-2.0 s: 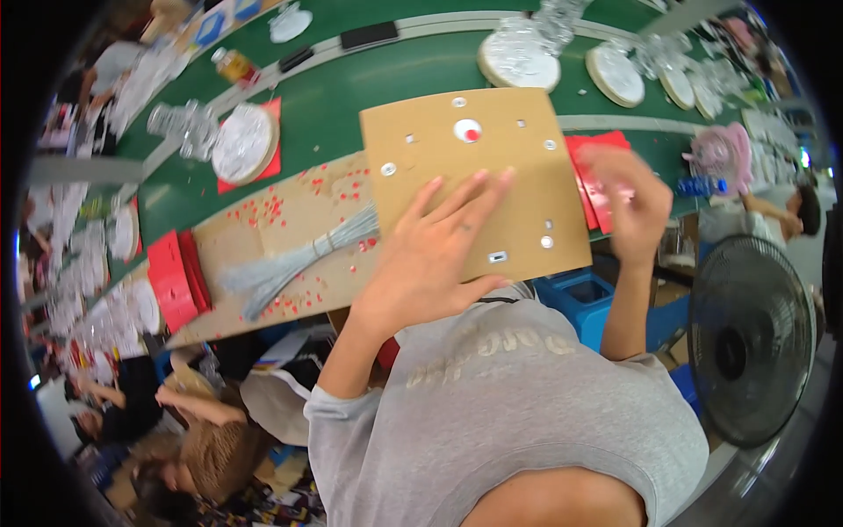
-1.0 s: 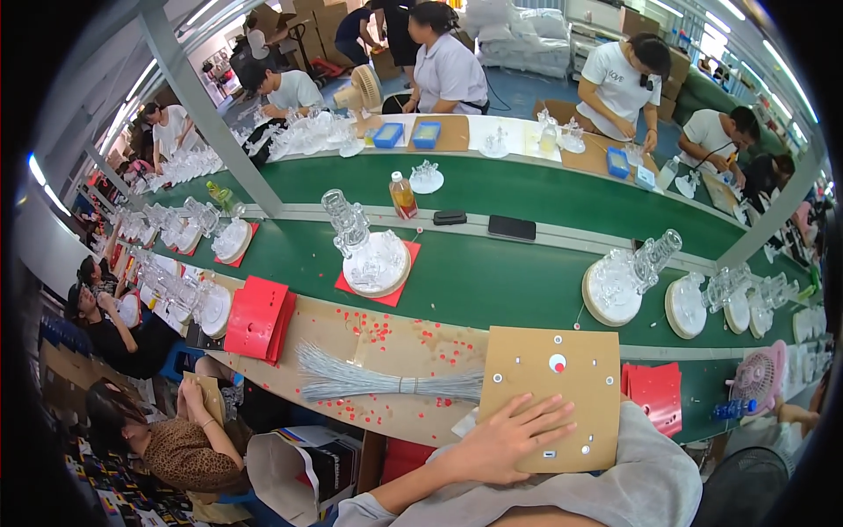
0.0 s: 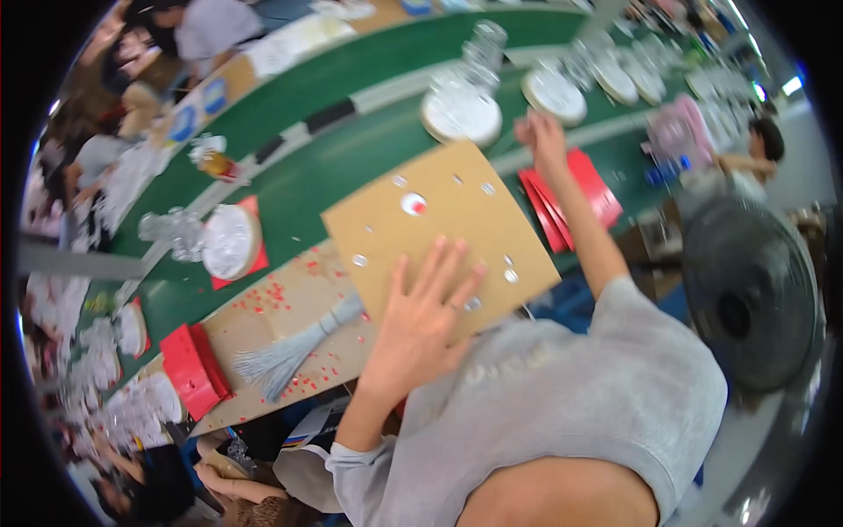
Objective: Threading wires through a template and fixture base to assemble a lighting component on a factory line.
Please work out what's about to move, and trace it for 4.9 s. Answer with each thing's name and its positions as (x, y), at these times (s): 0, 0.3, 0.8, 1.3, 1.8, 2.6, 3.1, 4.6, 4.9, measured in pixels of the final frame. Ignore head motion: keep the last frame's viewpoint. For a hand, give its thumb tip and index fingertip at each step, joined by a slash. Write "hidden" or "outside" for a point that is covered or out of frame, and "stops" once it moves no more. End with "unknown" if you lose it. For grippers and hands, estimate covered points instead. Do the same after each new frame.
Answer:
brown cardboard template with holes: (439, 237) (456, 238) (449, 241) (449, 238) (447, 235) (450, 232) (453, 230) (461, 226) (467, 223)
thin silver wire: hidden hidden (609, 187) (622, 191) (638, 186) (627, 195) (633, 192) (572, 198) (490, 262)
left hand: (465, 335)/(490, 264) (476, 327)/(505, 264) (469, 324)/(498, 265) (469, 322)/(498, 262) (470, 318)/(497, 259) (472, 311)/(502, 258) (476, 308)/(499, 265) (468, 266)/(452, 273) (455, 283)/(447, 286)
right hand: (529, 116)/(522, 113) (642, 111)/(641, 93) (544, 251)/(523, 250) (548, 249)/(518, 247) (539, 258)/(515, 239) (541, 253)/(518, 238) (539, 250)/(523, 236) (524, 277)/(511, 242) (524, 291)/(507, 254)

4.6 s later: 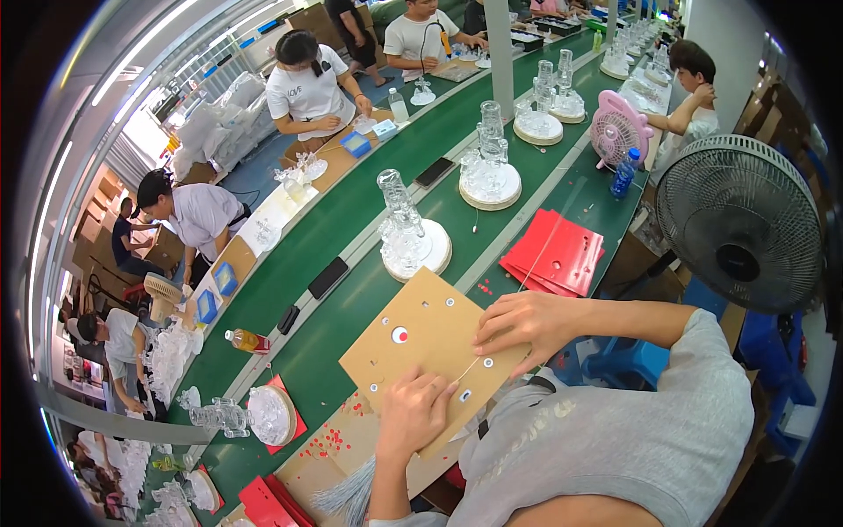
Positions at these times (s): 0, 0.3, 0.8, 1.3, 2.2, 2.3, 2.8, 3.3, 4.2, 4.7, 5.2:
brown cardboard template with holes: (432, 358) (436, 353) (442, 362) (455, 364) (456, 361) (456, 362) (456, 364) (454, 365) (448, 366) stops
thin silver wire: (524, 281) (471, 377) (512, 328) (523, 321) (524, 320) (524, 321) (523, 324) (521, 323) (518, 330) stops
left hand: (453, 388)/(441, 400) (448, 406)/(442, 411) (445, 419)/(399, 404) (466, 423)/(415, 396) (469, 421)/(410, 397) (469, 421)/(409, 397) (470, 420)/(411, 395) (475, 429)/(411, 399) (463, 426)/(408, 400) (454, 422)/(450, 432) (433, 423)/(431, 430)
right hand: (512, 374)/(482, 352) (512, 390)/(479, 367) (483, 399)/(474, 400) (503, 397)/(476, 402) (504, 399)/(477, 396) (503, 400)/(476, 397) (507, 395)/(478, 395) (509, 396)/(478, 397) (496, 405)/(472, 405) (493, 399)/(472, 401) (491, 404)/(462, 411)

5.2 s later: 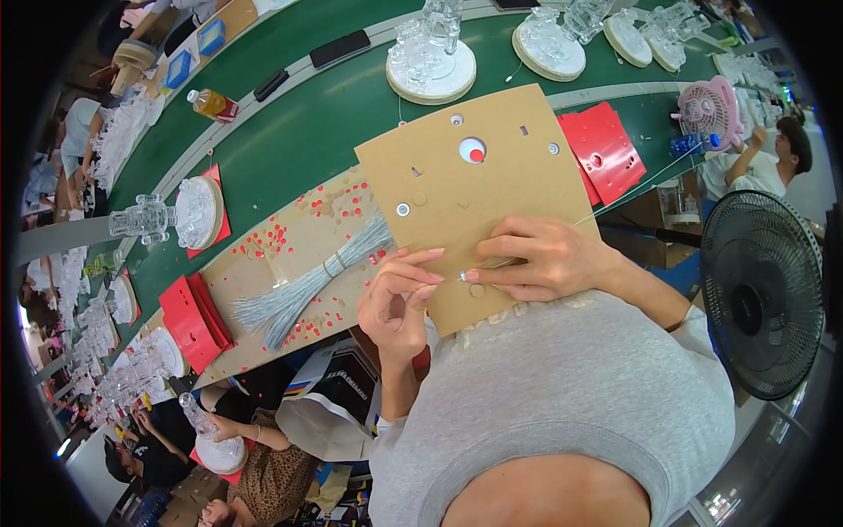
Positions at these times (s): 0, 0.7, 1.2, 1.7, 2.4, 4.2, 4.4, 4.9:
brown cardboard template with holes: (476, 207) (481, 213) (504, 230) (491, 234) (496, 231) (502, 228) (500, 229) (515, 226)
thin silver wire: (585, 220) (557, 235) (591, 250) (592, 254) (596, 254) (596, 254) (623, 184) (597, 251)
left hand: (430, 278)/(425, 286) (428, 239)/(370, 186) (505, 245)/(534, 189) (499, 242)/(515, 182) (505, 237)/(519, 176) (504, 207)/(520, 162) (503, 177)/(503, 173) (446, 175)/(440, 176)
right hand: (503, 281)/(473, 277) (667, 199)/(641, 184) (689, 82)/(680, 53) (569, 180)/(548, 171) (571, 186)/(544, 171) (564, 192)/(556, 175) (550, 209)/(541, 189) (540, 178)/(534, 156)

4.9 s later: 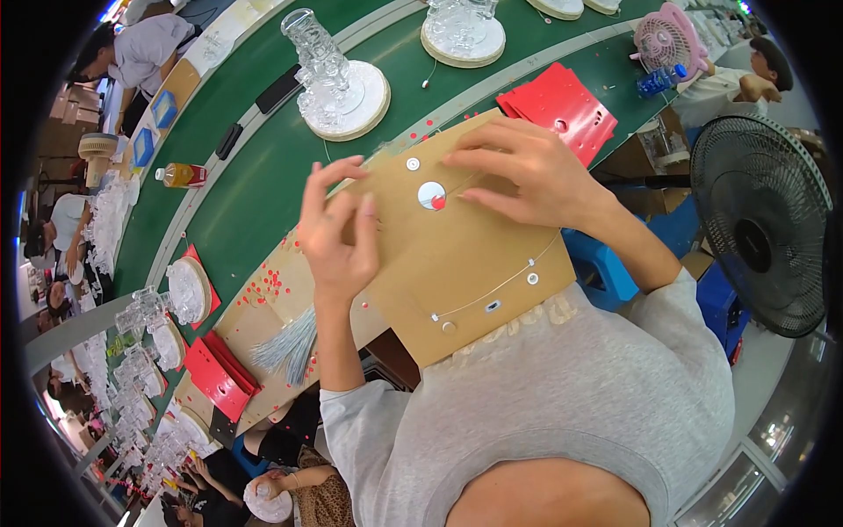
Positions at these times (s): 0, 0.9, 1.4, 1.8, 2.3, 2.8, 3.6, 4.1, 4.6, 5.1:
brown cardboard template with holes: (458, 237) (439, 245) (437, 242) (436, 240) (436, 237) (433, 235) (433, 225) (427, 222) (438, 219) (440, 222)
thin silver wire: (553, 240) (536, 248) (536, 239) (538, 231) (540, 222) (525, 246) (523, 206) (508, 194) (503, 185) (495, 181)
left hand: (377, 206)/(371, 209) (372, 234)/(311, 179) (370, 231)/(312, 176) (368, 227)/(309, 174) (370, 238)/(310, 183) (371, 242)/(308, 185) (338, 223)/(332, 209) (346, 226)/(345, 234) (341, 214)/(342, 213) (359, 213)/(363, 211)
right hand: (474, 179)/(459, 159) (412, 213)/(375, 211) (438, 212)/(392, 210) (426, 217)/(383, 212) (427, 216)/(384, 210) (419, 217)/(399, 205) (510, 190)/(511, 160) (509, 206)/(493, 171) (520, 219)/(510, 183) (522, 223)/(506, 182)

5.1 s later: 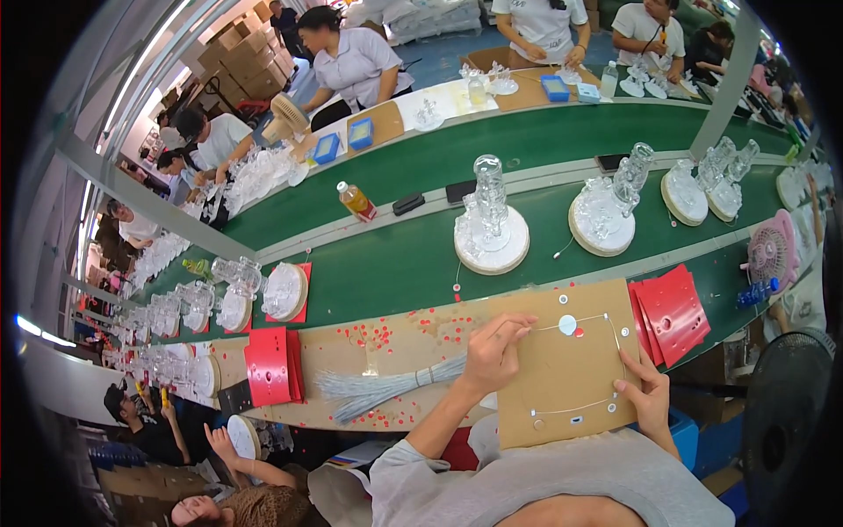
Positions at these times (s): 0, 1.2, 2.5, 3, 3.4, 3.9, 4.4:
brown cardboard template with holes: (566, 362) (562, 352) (571, 367) (569, 378) (567, 381) (573, 377) (578, 377)
thin silver wire: (616, 348) (609, 351) (588, 411) (587, 419) (583, 424) (589, 423) (593, 421)
left hand: (517, 328)/(523, 329) (504, 325)/(506, 330) (554, 334)/(551, 323) (559, 330)/(554, 324) (540, 342)/(553, 330) (554, 335)/(557, 324) (559, 335)/(562, 328)
right hand: (618, 386)/(619, 352) (609, 395)/(610, 365) (593, 320)/(581, 309) (583, 316)/(581, 307) (580, 324)/(579, 318) stops

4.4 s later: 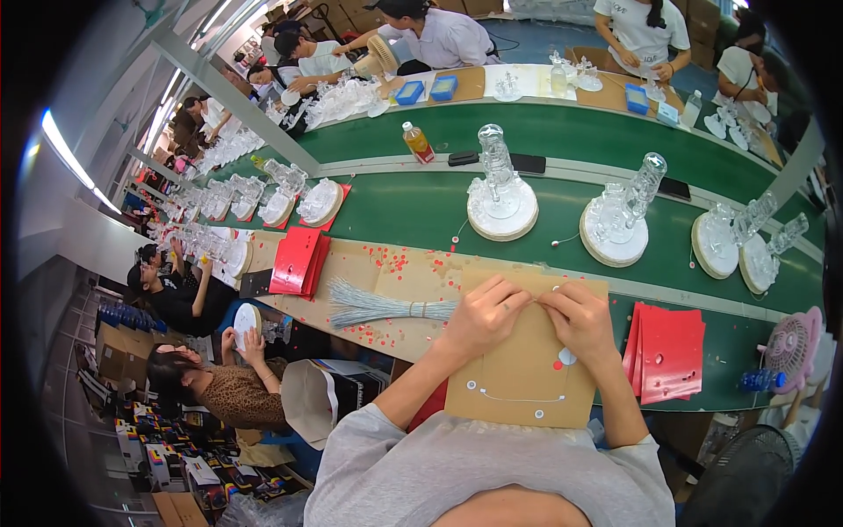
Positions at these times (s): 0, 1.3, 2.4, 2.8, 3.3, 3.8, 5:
brown cardboard template with holes: (527, 349) (537, 351) (543, 351) (545, 350) (552, 351) (551, 349) (559, 349)
thin silver wire: (523, 399) (533, 402) (540, 403) (543, 402) (547, 404) (550, 401) (560, 400)
left hand: (524, 302)/(527, 295) (521, 309)/(534, 301) (533, 309)/(532, 303) (539, 318)/(537, 312) (550, 322)/(548, 308) (546, 314)/(546, 303) (546, 309)/(568, 296)
right hand: (545, 303)/(544, 297) (549, 310)/(550, 303) (556, 306)/(560, 300) (558, 306)/(562, 300) (558, 298)/(568, 297) (562, 308)/(566, 298) (570, 306)/(571, 302)

